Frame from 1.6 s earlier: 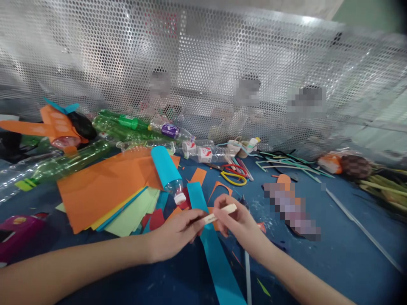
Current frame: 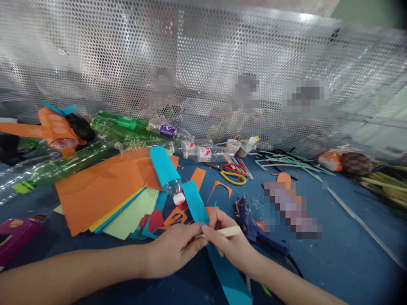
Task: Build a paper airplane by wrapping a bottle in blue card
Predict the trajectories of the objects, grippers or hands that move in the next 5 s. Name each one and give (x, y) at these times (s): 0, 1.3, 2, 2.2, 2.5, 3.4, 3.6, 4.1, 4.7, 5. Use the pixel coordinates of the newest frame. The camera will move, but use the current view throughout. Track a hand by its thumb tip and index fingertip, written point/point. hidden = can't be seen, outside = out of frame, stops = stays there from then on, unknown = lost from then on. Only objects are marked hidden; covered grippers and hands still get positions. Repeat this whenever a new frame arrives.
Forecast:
cream marker pen: (221, 233) (226, 221) (225, 223) (225, 224) (222, 224) (225, 227) (227, 225) (227, 222) (230, 216) (228, 217)
left hand: (207, 238)/(206, 247) (184, 255)/(210, 242) (183, 259)/(213, 241) (184, 260)/(213, 241) (183, 261)/(213, 242) (181, 264)/(214, 240) (183, 265)/(213, 242) (182, 264)/(214, 241) (189, 257)/(217, 244) (194, 259)/(214, 242)
right hand: (202, 223)/(213, 231) (213, 207)/(223, 219) (213, 212)/(223, 222) (212, 213)/(222, 222) (209, 214)/(219, 224) (213, 219)/(222, 227) (217, 218)/(227, 226) (216, 213)/(226, 222) (217, 205)/(221, 213) (218, 205)/(226, 216)

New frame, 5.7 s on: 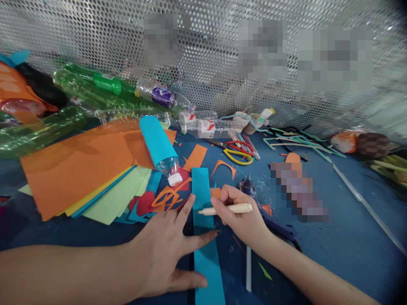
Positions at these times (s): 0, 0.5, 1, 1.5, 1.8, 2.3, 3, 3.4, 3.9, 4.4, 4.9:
blue card strip: (204, 226) (204, 226) (204, 226) (203, 226) (204, 227) (203, 226) (203, 226) (204, 226) (204, 227) (201, 208) (201, 210)
cream marker pen: (226, 209) (226, 209) (225, 211) (222, 207) (220, 204) (217, 198) (228, 208) (233, 213) (233, 216) (240, 200) (226, 208)
left hand: (203, 284)/(217, 232) (201, 278)/(218, 232) (200, 278)/(216, 233) (201, 276)/(216, 233) (202, 276)/(217, 233) (204, 276)/(218, 234) (202, 276)/(217, 232) (203, 277)/(217, 232) (202, 277)/(216, 233) (198, 238)/(205, 207) (203, 248)/(194, 218)
right hand: (211, 198)/(226, 209) (211, 198)/(226, 209) (211, 199)/(225, 210) (208, 197)/(221, 207) (206, 196)/(217, 204) (207, 196)/(208, 195) (216, 200)/(223, 203) (218, 206)/(227, 210) (218, 211)/(224, 214) (228, 185)/(230, 192) (211, 197)/(225, 206)

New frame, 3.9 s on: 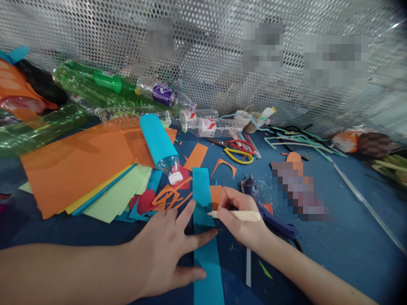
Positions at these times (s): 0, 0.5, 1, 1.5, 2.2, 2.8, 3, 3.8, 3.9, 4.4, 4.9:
blue card strip: (204, 225) (201, 206) stops
cream marker pen: (234, 215) (241, 199) (227, 207) (227, 207) (223, 211) (223, 227) (223, 232) (232, 205) (233, 206) (233, 220) (231, 233)
left hand: (202, 276)/(217, 232) (199, 237)/(205, 206) (204, 246)/(194, 217) (200, 236)/(196, 218) (202, 255)/(194, 204) (205, 264)/(194, 205) (206, 265)/(194, 206) (208, 262)/(196, 205) (208, 262)/(196, 204) (207, 263)/(194, 205) (205, 259)/(194, 205)
right hand: (219, 210)/(225, 213) (229, 184)/(231, 191) (212, 196)/(225, 204) (211, 195)/(224, 204) (208, 203)/(222, 209) (208, 225)/(222, 226) (209, 232)/(222, 231) (220, 196)/(234, 205) (222, 198)/(235, 207) (222, 212)/(239, 217) (219, 226)/(234, 230)

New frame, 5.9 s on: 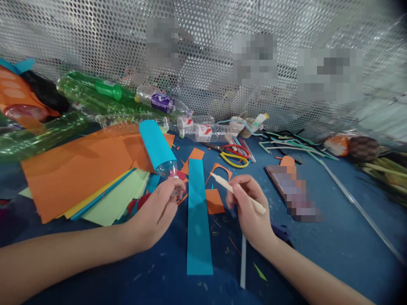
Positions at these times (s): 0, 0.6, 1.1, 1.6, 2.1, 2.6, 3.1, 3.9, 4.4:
blue card strip: (198, 209) (198, 209) (198, 209) (198, 209) (190, 219) (191, 217) (190, 215) (190, 215) (188, 218)
cream marker pen: (238, 193) (227, 210) (217, 205) (228, 196) (203, 175) (203, 175) (220, 180) (237, 160) (240, 154)
scissors with red and yellow handles: (229, 153) (229, 153) (229, 153) (229, 153) (229, 153) (230, 154) (263, 161) (267, 157) hidden
left hand: (175, 194)/(184, 198) (186, 204)/(196, 191) (193, 209)/(197, 207) (193, 211)/(198, 197) (193, 212)/(201, 203) (189, 210)/(198, 193) (204, 175)/(206, 183) (249, 149)/(244, 145) (207, 183)/(196, 177)
right hand: (235, 183)/(233, 189) (224, 195)/(234, 209) (217, 191)/(225, 206) (237, 176)/(234, 193) (232, 167)/(226, 162) (240, 160)/(236, 152) (267, 169)/(265, 166) (270, 165)/(268, 162) unknown

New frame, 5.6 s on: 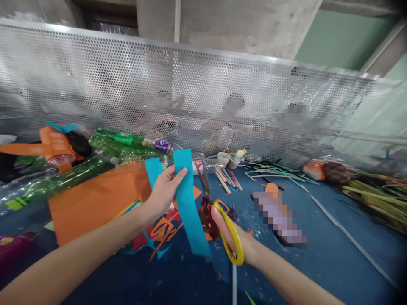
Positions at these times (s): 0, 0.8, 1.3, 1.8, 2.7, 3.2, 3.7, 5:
blue card strip: (187, 203) (194, 228) (193, 229) (192, 226) (190, 218) (189, 215) (193, 209) (187, 210)
scissors with red and yellow handles: hidden (221, 209) (231, 210) (225, 206) (212, 213) (211, 211) (210, 219) (208, 220)
left hand: (191, 169)/(190, 171) (196, 203)/(195, 208) (197, 204)/(196, 211) (195, 201)/(193, 209) (189, 190)/(190, 197) (186, 185)/(187, 190) (191, 185)/(191, 187) (190, 188)/(191, 190)

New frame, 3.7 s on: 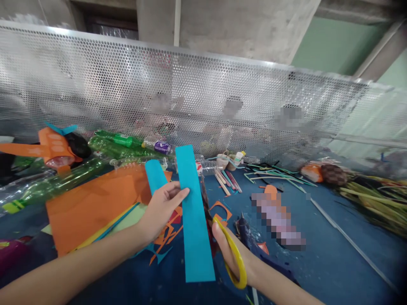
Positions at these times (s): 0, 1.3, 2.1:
right hand: (213, 219)/(204, 246) (202, 231)/(210, 244) (200, 230)/(209, 240)

